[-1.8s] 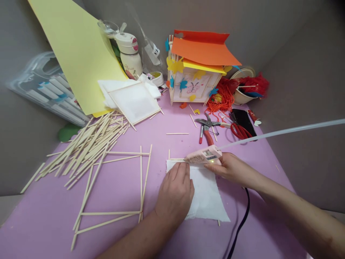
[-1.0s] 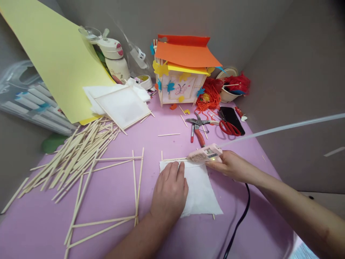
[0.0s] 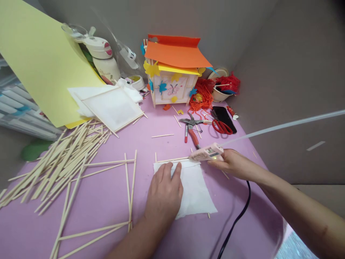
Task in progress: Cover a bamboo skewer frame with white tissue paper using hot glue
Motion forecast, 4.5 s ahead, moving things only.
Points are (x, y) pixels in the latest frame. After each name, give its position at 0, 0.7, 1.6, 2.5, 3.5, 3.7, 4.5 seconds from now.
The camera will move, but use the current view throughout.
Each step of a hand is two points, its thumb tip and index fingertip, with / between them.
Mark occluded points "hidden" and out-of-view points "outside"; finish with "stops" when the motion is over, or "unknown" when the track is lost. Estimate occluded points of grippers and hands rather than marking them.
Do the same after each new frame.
pale pink hot glue gun: (210, 153) (212, 154) (214, 158) (201, 155) (206, 155) (208, 155) (238, 152)
right hand: (209, 162)/(214, 168) (212, 163)/(225, 174) (214, 164)/(221, 170) (200, 163)/(204, 168) (205, 163)/(210, 168) (207, 163)/(214, 170) (227, 160)/(230, 169)

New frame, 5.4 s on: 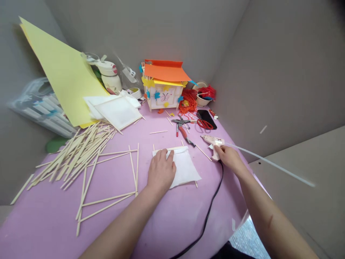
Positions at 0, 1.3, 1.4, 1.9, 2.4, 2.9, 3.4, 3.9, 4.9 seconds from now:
left hand: (171, 162)/(173, 151) (157, 150)/(160, 152) (158, 150)/(160, 152) (157, 151)/(161, 153) (156, 151)/(160, 148) (156, 152)/(161, 143) (156, 153)/(160, 143) (162, 151)/(167, 138) (164, 151)/(168, 136)
right hand: (215, 147)/(219, 155) (180, 147)/(178, 149) (180, 147)/(178, 149) (180, 147)/(178, 150) (174, 148)/(169, 146) (171, 149)/(163, 145) (171, 150)/(163, 145) (182, 147)/(174, 142) (184, 146)/(178, 140)

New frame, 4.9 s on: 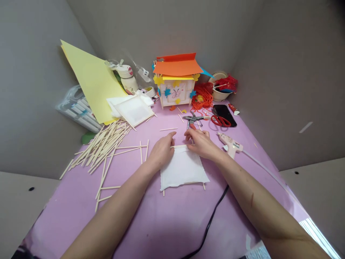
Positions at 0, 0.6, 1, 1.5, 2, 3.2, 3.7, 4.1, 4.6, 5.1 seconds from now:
left hand: (171, 148)/(176, 133) (180, 146)/(187, 135) (172, 150)/(175, 147) (169, 157)/(172, 151) (169, 157)/(173, 151) (171, 157)/(175, 154) (165, 155)/(169, 151) (163, 142)/(165, 142) (174, 160)/(178, 151) (173, 160)/(175, 152)
right hand: (192, 144)/(186, 138) (194, 145)/(188, 141) (192, 148)/(188, 147) (188, 151)/(186, 151) (188, 152)/(186, 153) (189, 152)/(187, 152) (196, 148)/(192, 145) (195, 139)/(194, 139) (186, 154)/(180, 149) (186, 155)/(179, 150)

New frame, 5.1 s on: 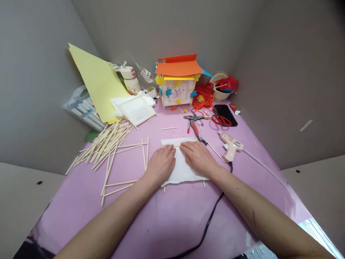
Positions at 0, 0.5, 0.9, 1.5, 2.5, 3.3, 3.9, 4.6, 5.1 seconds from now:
pale pink hot glue gun: (231, 142) (231, 142) (231, 142) (232, 145) (195, 145) (183, 141) (182, 140) (182, 139) (185, 140)
left hand: (174, 158)/(176, 150) (171, 155)/(174, 149) (173, 155)/(176, 150) (172, 156)/(175, 152) (171, 156)/(173, 155) (171, 154)/(172, 156) stops
right hand: (187, 153)/(180, 148) (201, 145)/(196, 142) (235, 151)/(238, 160) (228, 149)/(232, 155) (192, 156)/(191, 158) (185, 150)/(190, 157) (184, 150)/(188, 156) (185, 149)/(190, 156) (188, 149)/(195, 157)

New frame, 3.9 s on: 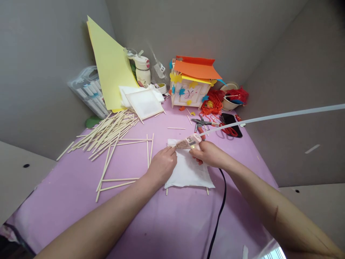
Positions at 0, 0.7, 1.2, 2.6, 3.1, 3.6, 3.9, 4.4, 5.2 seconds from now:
pale pink hot glue gun: (191, 142) (192, 141) (195, 142) (215, 145) (217, 147) (220, 150) (218, 153) (215, 154) (215, 155)
right hand: (192, 152)/(195, 160) (193, 152)/(197, 160) (197, 152)/(202, 161) (217, 154)/(224, 164) (218, 156)/(226, 165) (218, 159)/(224, 167) (213, 161)/(219, 169) (211, 160)/(217, 173) (211, 161)/(217, 177)

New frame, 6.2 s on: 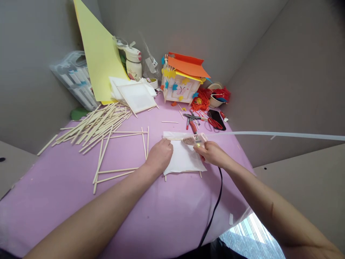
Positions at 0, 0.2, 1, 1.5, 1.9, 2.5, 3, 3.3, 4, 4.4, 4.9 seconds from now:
pale pink hot glue gun: (197, 140) (195, 140) (184, 137) (184, 137) (192, 138) (190, 138) (189, 138) (194, 137) (196, 138) (199, 139) (200, 139)
right hand: (195, 147)/(203, 160) (193, 147)/(201, 159) (183, 144)/(191, 156) (182, 145)/(191, 156) (191, 146)/(200, 157) (188, 146)/(196, 157) (187, 145)/(195, 156) (192, 145)/(199, 156) (195, 146)/(204, 157) (197, 146)/(206, 157) (198, 147)/(206, 158)

